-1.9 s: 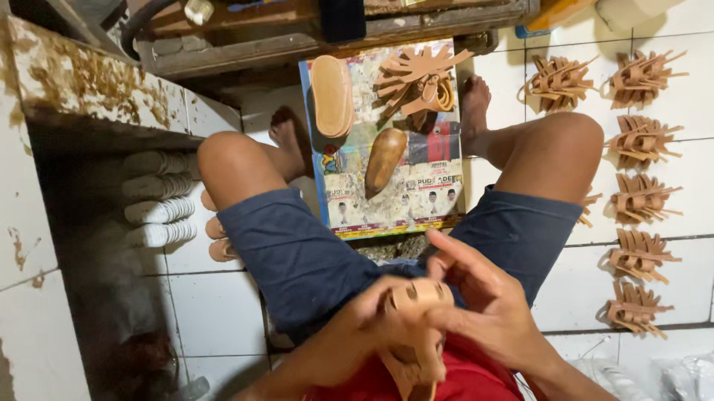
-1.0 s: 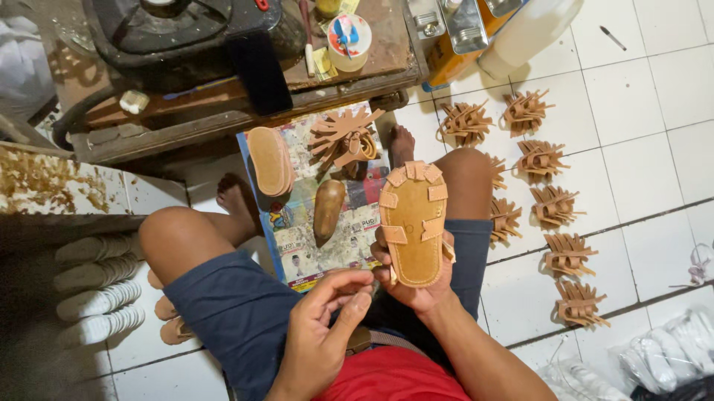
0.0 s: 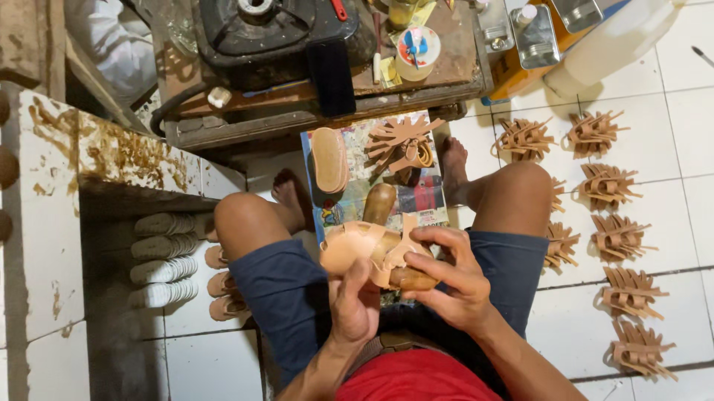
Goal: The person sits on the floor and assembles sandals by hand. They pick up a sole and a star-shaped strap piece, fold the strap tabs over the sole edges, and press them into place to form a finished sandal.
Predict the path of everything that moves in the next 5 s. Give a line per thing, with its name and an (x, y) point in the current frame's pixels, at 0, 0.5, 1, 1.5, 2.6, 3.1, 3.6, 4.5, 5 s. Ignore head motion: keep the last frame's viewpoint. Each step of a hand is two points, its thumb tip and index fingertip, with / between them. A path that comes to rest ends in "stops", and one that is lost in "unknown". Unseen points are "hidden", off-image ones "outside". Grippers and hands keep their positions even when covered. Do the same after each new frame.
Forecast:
tan sandal on a wooden last: (377, 254) (386, 253) (389, 246) (391, 241) (398, 213) (401, 195) (301, 252) (306, 250) (316, 254)
left hand: (359, 262)/(361, 233) (391, 277)/(382, 237) (402, 280)/(392, 236) (393, 265)/(389, 229) (410, 246)/(390, 219) (393, 238)/(377, 225) (304, 258)/(296, 249) (305, 254)/(303, 244) (314, 283)/(298, 250)
right hand: (404, 293)/(409, 252) (411, 291)/(415, 248) (413, 284)/(418, 241) (415, 279)/(422, 238) (436, 231)/(432, 206) (423, 227)/(418, 219) (305, 248)/(303, 234) (304, 245)/(308, 233) (314, 275)/(313, 202)

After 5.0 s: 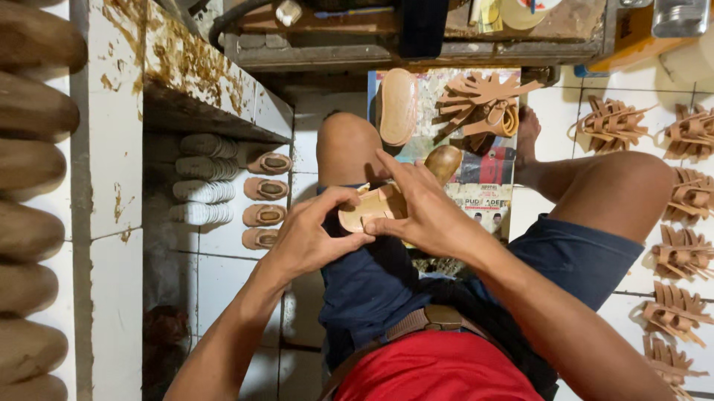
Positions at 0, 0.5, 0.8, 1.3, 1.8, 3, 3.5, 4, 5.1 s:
tan sandal on a wooden last: (374, 209) (375, 227) (378, 231) (402, 211) (404, 192) (399, 205) (371, 220) (370, 226) (428, 183)
left hand: (366, 238)/(356, 201) (370, 254)/(352, 244) (369, 256)/(353, 247) (370, 250)/(355, 240) (365, 230)/(411, 208) (376, 239)/(358, 229) (372, 240)/(356, 230) (372, 242)/(358, 236) (413, 213)/(399, 165)
right hand: (369, 231)/(381, 152) (374, 242)/(373, 197) (373, 218)/(370, 207) (429, 215)/(398, 167) (379, 153)/(374, 170) (410, 219)/(400, 157) (380, 215)/(372, 199) (394, 236)/(376, 221) (429, 209)/(444, 156)

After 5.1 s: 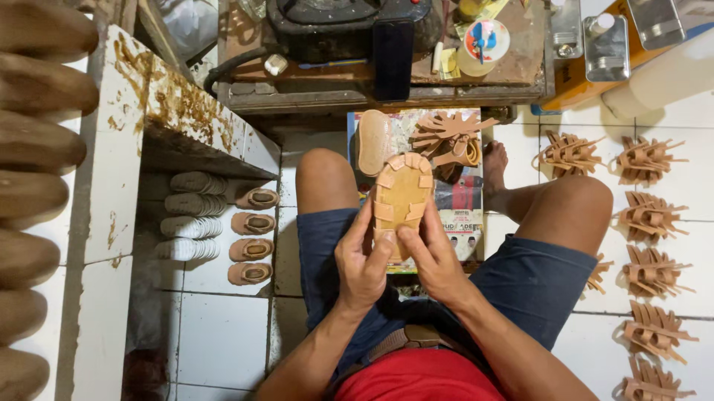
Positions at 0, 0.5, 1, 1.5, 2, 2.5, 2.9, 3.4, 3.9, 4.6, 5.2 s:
tan sandal on a wooden last: (400, 206) (367, 206) (365, 211) (379, 213) (390, 202) (388, 210) (346, 200) (342, 216) (350, 222) (373, 225) (406, 231)
left hand: (388, 233)/(375, 191) (332, 185)/(367, 169) (335, 191)/(375, 185) (355, 202)/(356, 183) (369, 204)/(370, 163) (376, 213)/(369, 168) (334, 191)/(339, 169) (346, 206)/(340, 192) (331, 224)/(328, 190) (330, 213)/(348, 189) (389, 229)/(398, 193)
right hand: (403, 229)/(415, 182) (427, 226)/(423, 187) (410, 243)/(420, 201) (391, 255)/(419, 193) (436, 208)/(398, 186) (406, 222)/(406, 186) (370, 194)/(363, 158) (361, 215)/(347, 186) (369, 228)/(368, 205) (419, 244)/(397, 238) (428, 255)/(434, 236)

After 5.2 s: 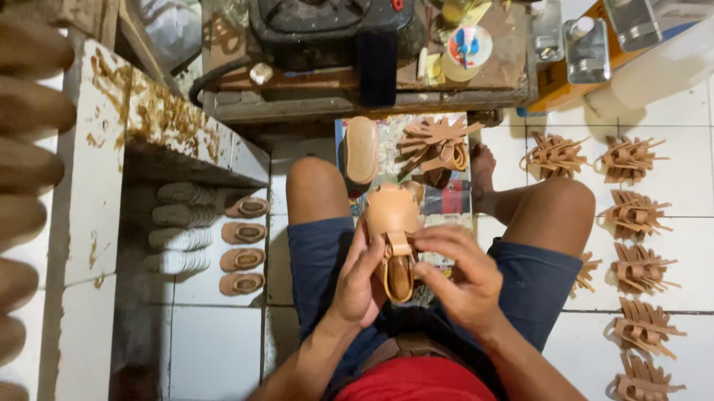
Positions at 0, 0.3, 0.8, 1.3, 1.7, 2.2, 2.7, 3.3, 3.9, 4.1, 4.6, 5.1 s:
tan sandal on a wooden last: (394, 239) (394, 240) (278, 260) (244, 313) (239, 307) stops
glossy wooden shoe last: (412, 192) (412, 192) (412, 192) (412, 192) (412, 192) (400, 208) (448, 240) (420, 199) (436, 221) (433, 223) (383, 213) (452, 216)
flat tan insole: (360, 148) (360, 148) (360, 148) (360, 148) (360, 148) (360, 148) (364, 143) (402, 165) (427, 173) (424, 174) (372, 177) (385, 172)
left hand: (376, 239)/(385, 201) (388, 247)/(386, 205) (271, 278)/(265, 249) (222, 294)/(218, 310) (231, 289)/(215, 314) (313, 180)/(300, 162) (373, 138)/(350, 124) (410, 221)/(386, 186) (464, 264)/(422, 173) (458, 265)/(416, 174) (399, 233)/(368, 182) (451, 248)/(462, 193)
right hand: (416, 264)/(421, 244) (417, 266)/(417, 250) (439, 231)/(434, 221) (505, 236)/(507, 229) (459, 249)/(461, 236) (382, 213)/(406, 179) (480, 245)/(445, 227) (428, 235)/(448, 195) (445, 263)/(475, 231) (446, 259)/(473, 228) (445, 192)/(456, 168) (435, 138)/(441, 140)

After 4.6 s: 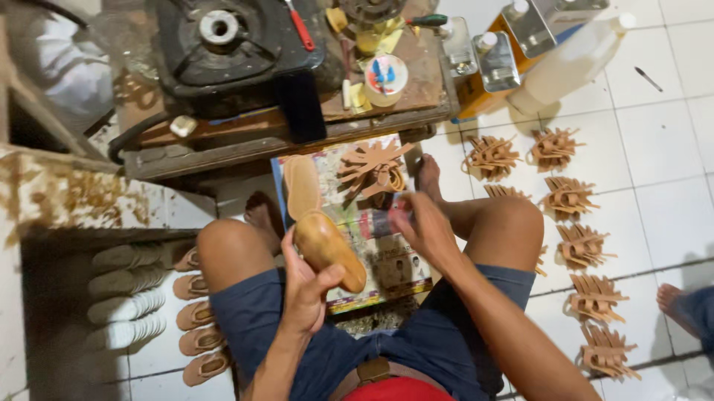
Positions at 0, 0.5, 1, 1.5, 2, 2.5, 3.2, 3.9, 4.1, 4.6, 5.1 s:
glossy wooden shoe last: (329, 252) (400, 236) (396, 212) (364, 247) (383, 267) (329, 241) (385, 269) (386, 326) (389, 344) outside outside
flat tan insole: (310, 221) (320, 215) (331, 208) (343, 201) (366, 214) hidden hidden hidden hidden hidden hidden
star-shaped tan strap piece: (375, 163) (372, 163) (544, 109) (412, 253) (429, 242) (434, 230) (358, 229) (377, 284) (379, 301) (387, 362) (393, 387)
left hand: (345, 274)/(309, 223) (405, 269)/(406, 214) (401, 243)/(397, 184) (387, 291)/(336, 204) (404, 327)/(361, 217) (341, 266)/(306, 200) (373, 279)/(370, 247) (396, 339)/(377, 264) (396, 359)/(377, 280) outside/(386, 348) outside/(391, 355)
right hand: (387, 218)/(394, 194) (368, 168)/(375, 168) (519, 143)/(514, 147) (385, 279)/(402, 246) (400, 293)/(421, 259) (431, 254)/(437, 245) (380, 288)/(396, 286) (406, 294)/(430, 255) (398, 310)/(396, 296) (404, 374)/(405, 361) (408, 398)/(410, 348)

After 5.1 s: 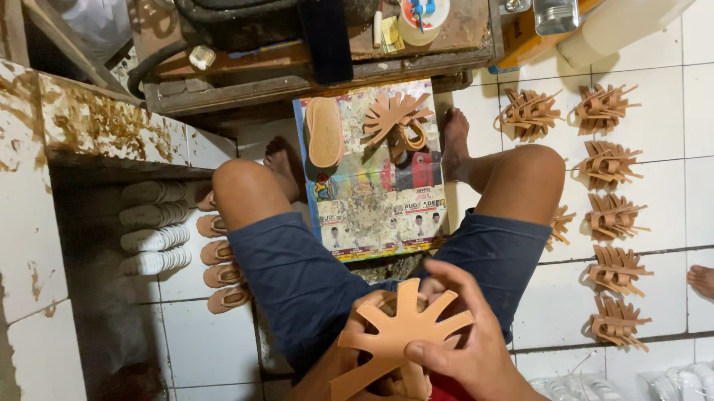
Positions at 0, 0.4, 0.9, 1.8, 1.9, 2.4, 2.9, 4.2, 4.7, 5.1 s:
glossy wooden shoe last: (399, 362) (401, 358) (409, 365) (408, 368) (408, 367) (409, 370) (408, 368) (386, 377) (380, 378) (371, 384)
star-shaped tan strap piece: (403, 332) (399, 323) (403, 323) (401, 326) (402, 326) (403, 330) (401, 329) (368, 353) (359, 353) (351, 356)
left hand: (408, 373)/(404, 302) (401, 375)/(400, 312) (399, 347)/(393, 309) (396, 359)/(389, 313) (397, 354)/(390, 312) (397, 355)/(391, 315) (394, 352)/(391, 314) (355, 373)/(354, 317) (348, 369)/(346, 318) (340, 371)/(336, 324)
right hand: (417, 343)/(423, 298) (408, 338)/(405, 309) (411, 341)/(404, 314) (410, 346)/(402, 311) (413, 346)/(404, 313) (415, 351)/(401, 308) (413, 347)/(395, 307) (402, 352)/(400, 342) (402, 342)/(409, 350) (396, 346)/(389, 347)

